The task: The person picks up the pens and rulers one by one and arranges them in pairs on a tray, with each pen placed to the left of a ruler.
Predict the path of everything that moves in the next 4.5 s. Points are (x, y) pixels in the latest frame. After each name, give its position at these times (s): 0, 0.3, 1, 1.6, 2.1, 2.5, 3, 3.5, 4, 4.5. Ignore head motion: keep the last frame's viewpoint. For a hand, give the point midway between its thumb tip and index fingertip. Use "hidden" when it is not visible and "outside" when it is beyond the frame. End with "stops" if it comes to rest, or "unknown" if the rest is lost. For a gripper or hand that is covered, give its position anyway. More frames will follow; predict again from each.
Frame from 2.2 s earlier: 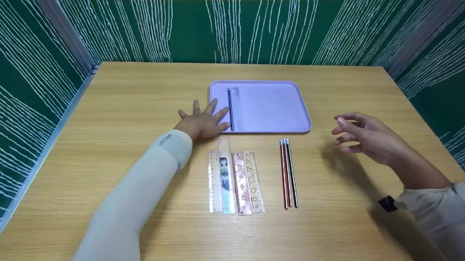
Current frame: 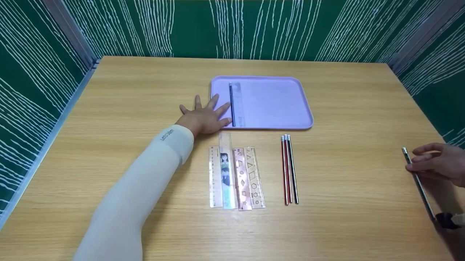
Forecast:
dark striped pencil: hidden hidden hidden (395, 163) (379, 157) (366, 148) (348, 138) (328, 129) (309, 121) (288, 112)

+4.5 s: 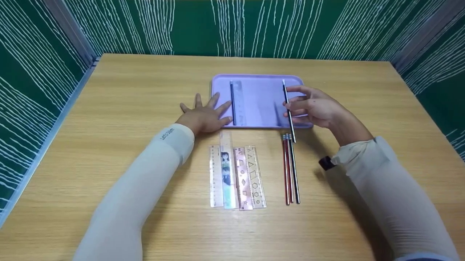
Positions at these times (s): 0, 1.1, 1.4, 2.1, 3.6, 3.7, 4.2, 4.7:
dark striped pencil: (289, 111) (256, 97) (254, 95) (251, 100) (246, 103) stops
right hand: (295, 96) (264, 83) (263, 82) (259, 93) (256, 103) (257, 102) (262, 105) (264, 123)

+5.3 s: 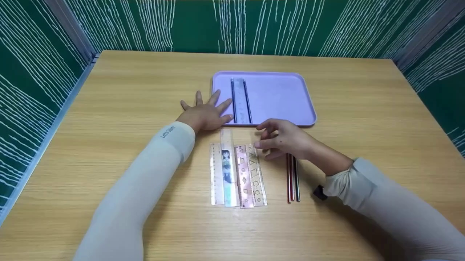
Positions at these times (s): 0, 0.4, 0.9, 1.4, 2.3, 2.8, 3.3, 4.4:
clear stencil ruler: (256, 174) (256, 174) (256, 174) (257, 174) (256, 174) (257, 173) (257, 171) (256, 158)
right hand: (264, 137) (263, 142) (260, 147) (259, 151) (260, 155) (261, 154) (264, 150) (267, 141)

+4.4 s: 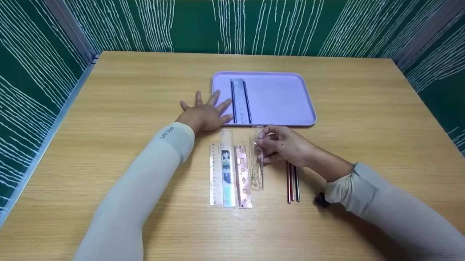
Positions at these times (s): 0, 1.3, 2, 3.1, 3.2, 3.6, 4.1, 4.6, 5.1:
clear stencil ruler: (256, 158) (260, 139) (265, 119) (260, 98) (260, 98) (256, 100) (254, 103) stops
right hand: (267, 141) (270, 128) (274, 109) (269, 91) (269, 91) (266, 94) (267, 100) (269, 97) (289, 85)

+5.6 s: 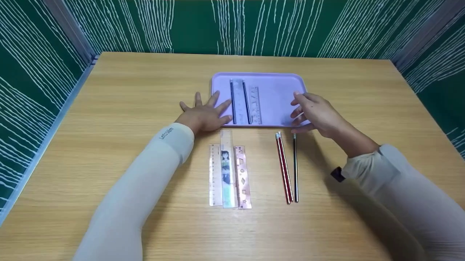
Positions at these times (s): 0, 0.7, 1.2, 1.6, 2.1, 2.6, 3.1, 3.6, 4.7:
dark striped pencil: (296, 167) (296, 167) (296, 167) (296, 170) (305, 164) (302, 159) (299, 150) (290, 146) (278, 119)
right hand: (301, 97) (309, 117) (304, 138) (305, 149) (309, 144) (307, 144) (305, 133) (296, 140) (286, 119)

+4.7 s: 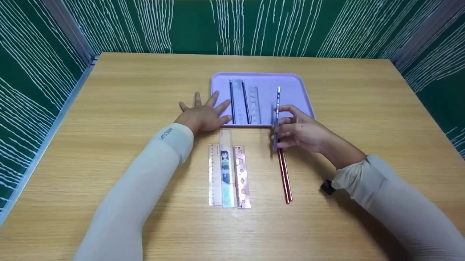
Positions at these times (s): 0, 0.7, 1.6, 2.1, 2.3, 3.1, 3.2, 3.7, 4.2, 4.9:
dark striped pencil: (277, 119) (269, 101) (265, 95) (263, 98) (263, 99) (260, 102) stops
right hand: (285, 119) (278, 100) (274, 94) (272, 98) (271, 100) (271, 103) (271, 103) (273, 102) (270, 107) (261, 129)

